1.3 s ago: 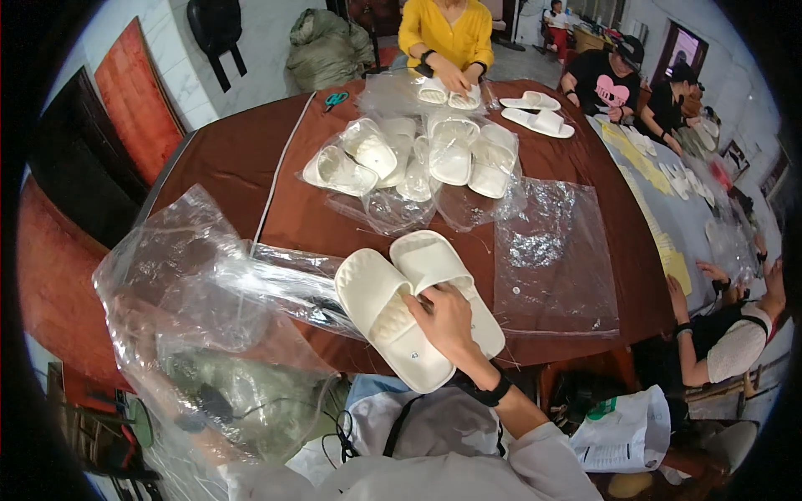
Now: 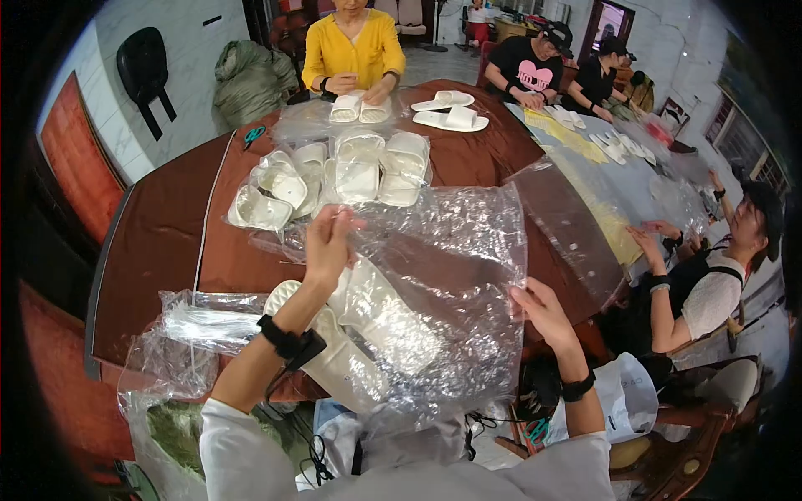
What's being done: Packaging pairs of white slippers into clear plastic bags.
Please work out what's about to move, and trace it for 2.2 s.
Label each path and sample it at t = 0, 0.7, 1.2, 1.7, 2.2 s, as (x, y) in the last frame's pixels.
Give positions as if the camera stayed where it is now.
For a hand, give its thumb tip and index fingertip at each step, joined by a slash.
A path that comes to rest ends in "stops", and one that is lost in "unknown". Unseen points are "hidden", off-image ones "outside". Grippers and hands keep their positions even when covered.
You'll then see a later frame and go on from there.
clear plastic bag: (432, 294) (509, 286) (512, 276) hidden hidden
left hand: (345, 213)/(352, 216) (432, 242)/(431, 244) (428, 240)/(426, 242) (371, 321)/(375, 296) (313, 360)/(280, 303)
right hand: (515, 286)/(509, 292) (496, 318)/(517, 279) (492, 353)/(493, 310) (540, 288)/(550, 268) (366, 345)/(374, 333)

